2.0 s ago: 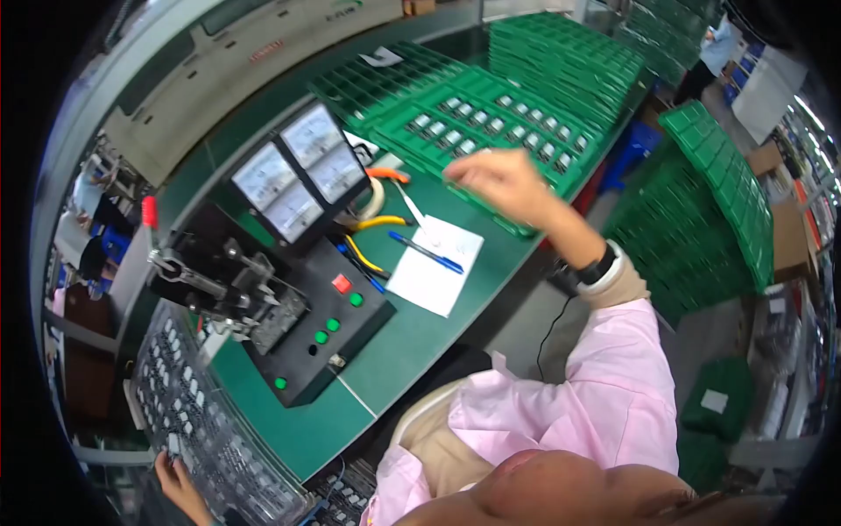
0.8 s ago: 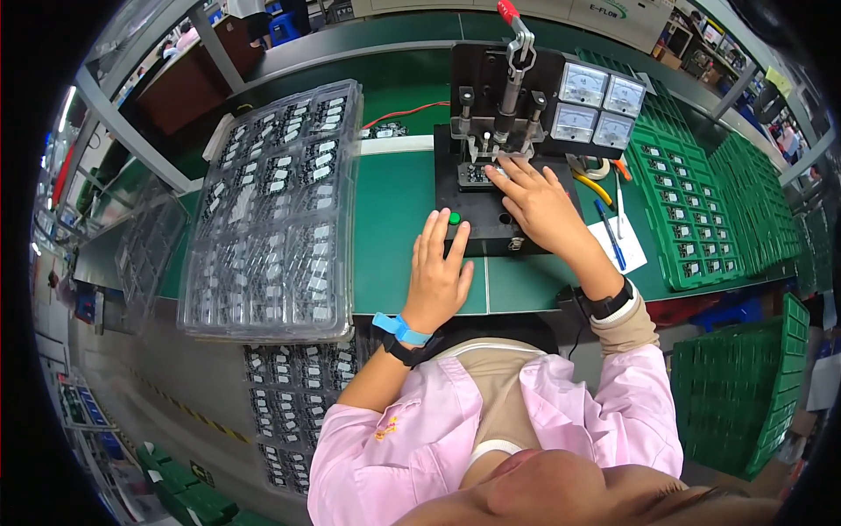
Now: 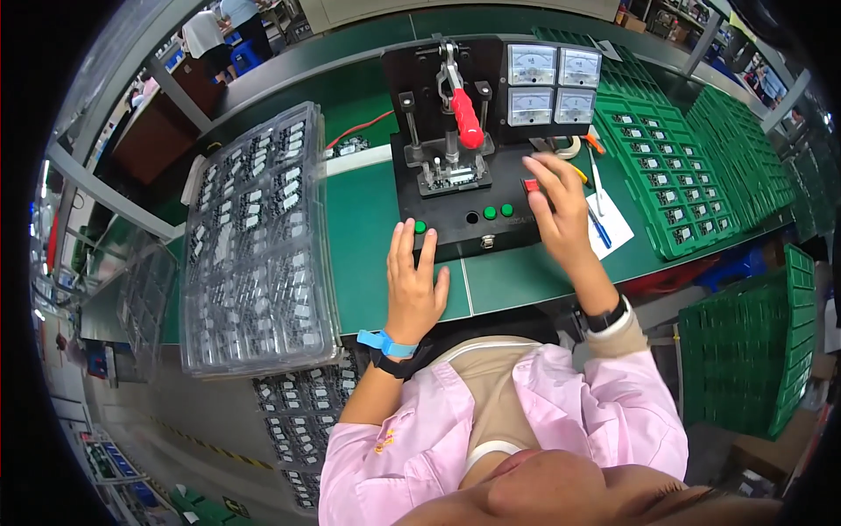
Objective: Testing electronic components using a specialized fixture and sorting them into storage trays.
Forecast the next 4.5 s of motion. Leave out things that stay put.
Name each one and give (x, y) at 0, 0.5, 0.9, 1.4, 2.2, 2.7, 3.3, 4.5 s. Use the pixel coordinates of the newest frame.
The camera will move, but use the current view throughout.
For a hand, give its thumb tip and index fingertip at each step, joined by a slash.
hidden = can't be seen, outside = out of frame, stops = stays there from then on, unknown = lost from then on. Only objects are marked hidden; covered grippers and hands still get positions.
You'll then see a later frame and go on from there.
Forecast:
small circuit board: (453, 176) (453, 176) (453, 176) (453, 176) (450, 179) (692, 150) (687, 147) hidden
small circuit board: hidden hidden hidden hidden hidden hidden (231, 257) (418, 278)
red-handled clamp lever: (467, 118) (467, 118) (467, 118) (461, 117) (444, 2) stops
right hand: (533, 193)/(528, 157) (492, 252)/(495, 211) (492, 202)/(496, 158) (454, 180)/(435, 134) (487, 199)/(467, 182) (695, 160)/(692, 146) (693, 155)/(690, 141) (456, 273)/(428, 257)

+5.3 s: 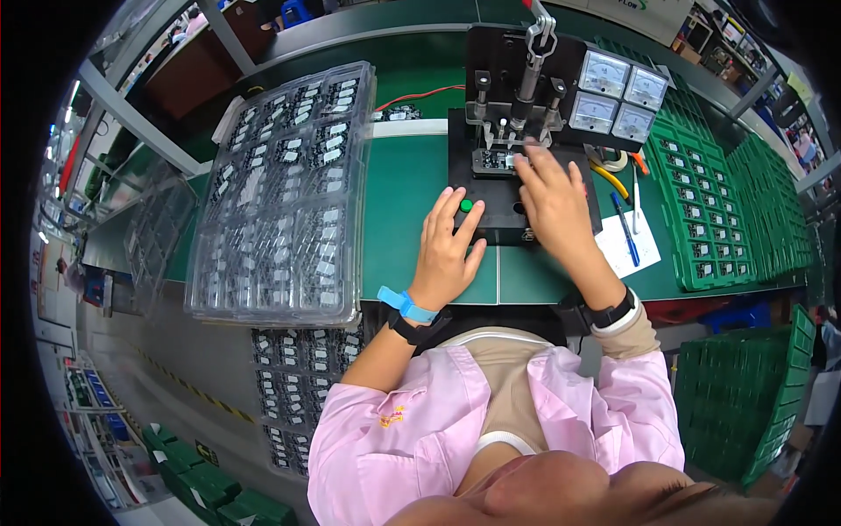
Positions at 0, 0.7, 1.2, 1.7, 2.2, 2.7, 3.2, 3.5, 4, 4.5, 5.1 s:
small circuit board: (498, 160) (501, 162) (501, 162) (501, 162) (501, 162) (501, 162) (567, 195) (729, 184) (716, 170) hidden hidden
small circuit board: hidden hidden hidden hidden hidden hidden hidden (295, 163) (292, 191) (494, 265) (495, 160)
red-handled clamp lever: (530, 3) (541, 103) outside stops
left hand: (478, 241)/(482, 203) (470, 240)/(476, 203) (471, 241)/(477, 204) (453, 237)/(461, 191) (447, 243)/(463, 198) (366, 306)/(357, 286) (298, 163)/(296, 146) (300, 179)/(300, 161) (295, 196)/(296, 183) (461, 285)/(472, 247) (478, 251)/(482, 208)
right hand: (528, 181)/(514, 161) (542, 78)/(503, 52) (548, 229)/(557, 195) (559, 206)/(573, 172) (482, 183)/(481, 140) (532, 103)/(523, 88) (598, 206)/(588, 182) (738, 199)/(736, 189) (722, 175)/(722, 165) (585, 278)/(566, 260) (511, 174)/(497, 154)

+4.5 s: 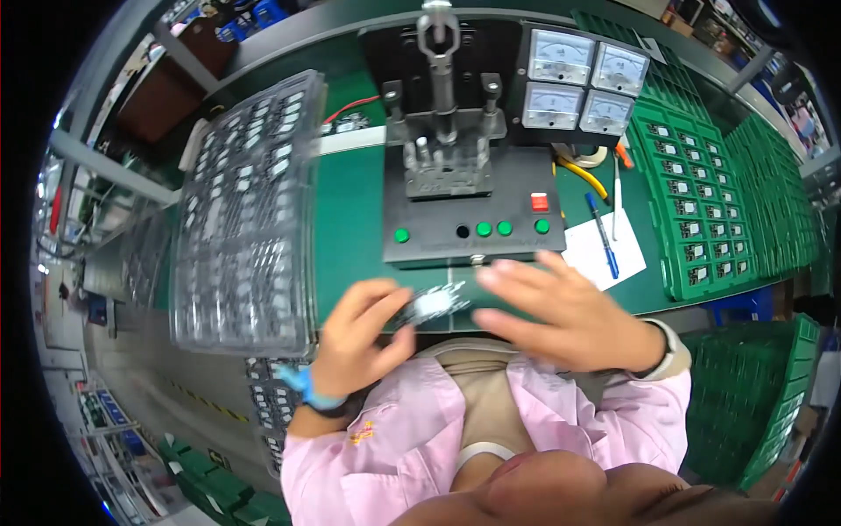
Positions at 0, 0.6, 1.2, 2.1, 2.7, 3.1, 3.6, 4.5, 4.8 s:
small circuit board: (435, 302) (440, 175) (436, 193) (436, 193) (436, 193) (436, 193) (428, 184) (646, 121) (644, 102)
red-handled clamp lever: outside outside outside (459, 118) (459, 118) (447, 121) (439, 70) outside outside
left hand: (396, 330)/(401, 294) (430, 276)/(424, 236) (431, 281)/(429, 242) (422, 273)/(425, 238) (413, 273)/(421, 239) (411, 277)/(421, 243) (285, 358)/(269, 343) (227, 217)/(231, 196) (218, 228)/(220, 199)
right hand: (532, 322)/(503, 308) (458, 191)/(439, 171) (431, 11)/outside (472, 267)/(481, 228) (444, 208)/(452, 152) (436, 198)/(405, 137) (467, 188)/(451, 173) (666, 126)/(663, 117) (678, 124)/(674, 119)

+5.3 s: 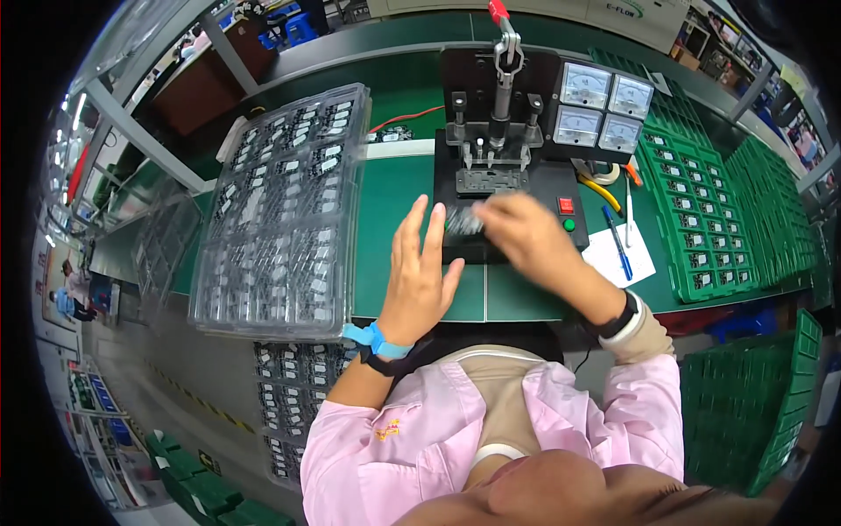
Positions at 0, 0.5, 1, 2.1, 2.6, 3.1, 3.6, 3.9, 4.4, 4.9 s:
small circuit board: (464, 220) (481, 178) (486, 180) (486, 180) (486, 180) (486, 180) (627, 175) (704, 182) (695, 141) hidden
small circuit board: hidden hidden hidden hidden hidden hidden hidden (304, 179) (333, 228) (489, 203)
left hand: (450, 268)/(449, 219) (461, 273)/(465, 230) (462, 272)/(468, 231) (436, 262)/(444, 219) (436, 266)/(450, 226) (321, 326)/(325, 310) (306, 179)/(305, 159) (306, 187)/(302, 176) (329, 251)/(333, 214) (465, 280)/(468, 226)
right hand: (489, 237)/(472, 212) (502, 191)/(493, 170) (542, 20)/(545, 1) (537, 222)/(548, 185) (485, 196)/(481, 156) (497, 170)/(488, 161) (640, 193)/(634, 167) (721, 188)/(715, 178) (691, 154)/(687, 146) (506, 230)/(487, 212)

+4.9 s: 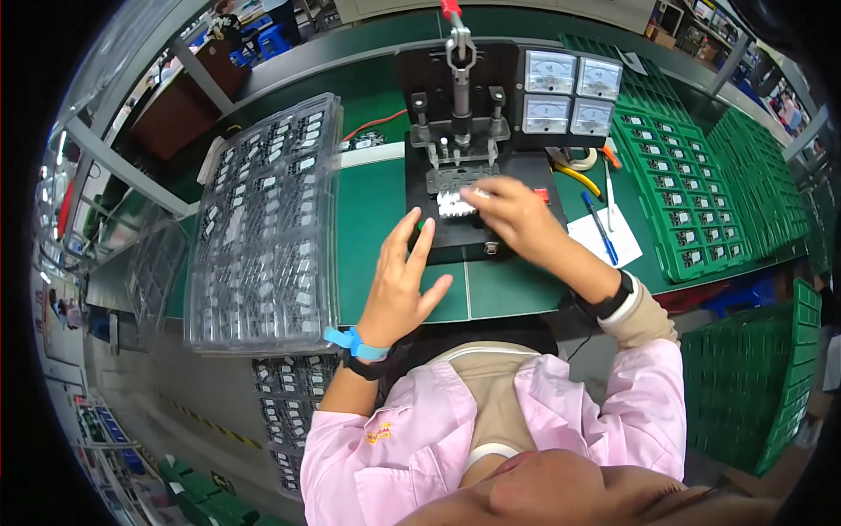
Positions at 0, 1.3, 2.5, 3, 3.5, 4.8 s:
small circuit board: (457, 203) (456, 181) (456, 181) (456, 181) (456, 181) (695, 140)
left hand: (443, 281)/(438, 229) (433, 279)/(432, 236) (413, 263)/(419, 214) (409, 266)/(419, 219) (408, 261)/(416, 218) (290, 181)/(289, 172)
right hand: (480, 228)/(458, 211) (527, 218)/(517, 172) (510, 200)/(524, 162) (442, 197)/(435, 164) (459, 189)/(434, 152) (702, 148)/(699, 145)

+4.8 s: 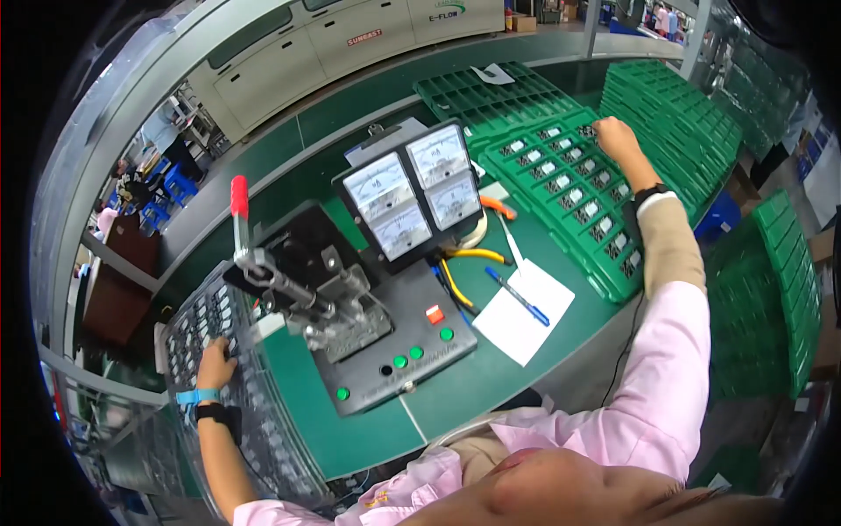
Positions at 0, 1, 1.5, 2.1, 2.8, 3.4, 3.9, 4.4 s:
small circuit board: (229, 350) (268, 461) (278, 457) (281, 461) (282, 464) (282, 467) (289, 465) (327, 468)
green compartment tray: (578, 188) (578, 188) (578, 188) (602, 213) (606, 165) (601, 221) stops
left hand: (230, 356)/(225, 347) (271, 473)/(256, 456) (287, 467)/(272, 451) (287, 471)/(276, 457) (288, 475)/(274, 459) (288, 477)/(274, 459) (295, 473)/(282, 456) (333, 476)/(321, 460)
right hand: (599, 131)/(595, 128) (593, 198)/(598, 174) (592, 272)/(595, 258) (607, 293)/(612, 283) (677, 205)/(679, 195) (608, 296)/(612, 283) (598, 300)/(602, 282) (594, 298)/(597, 273)

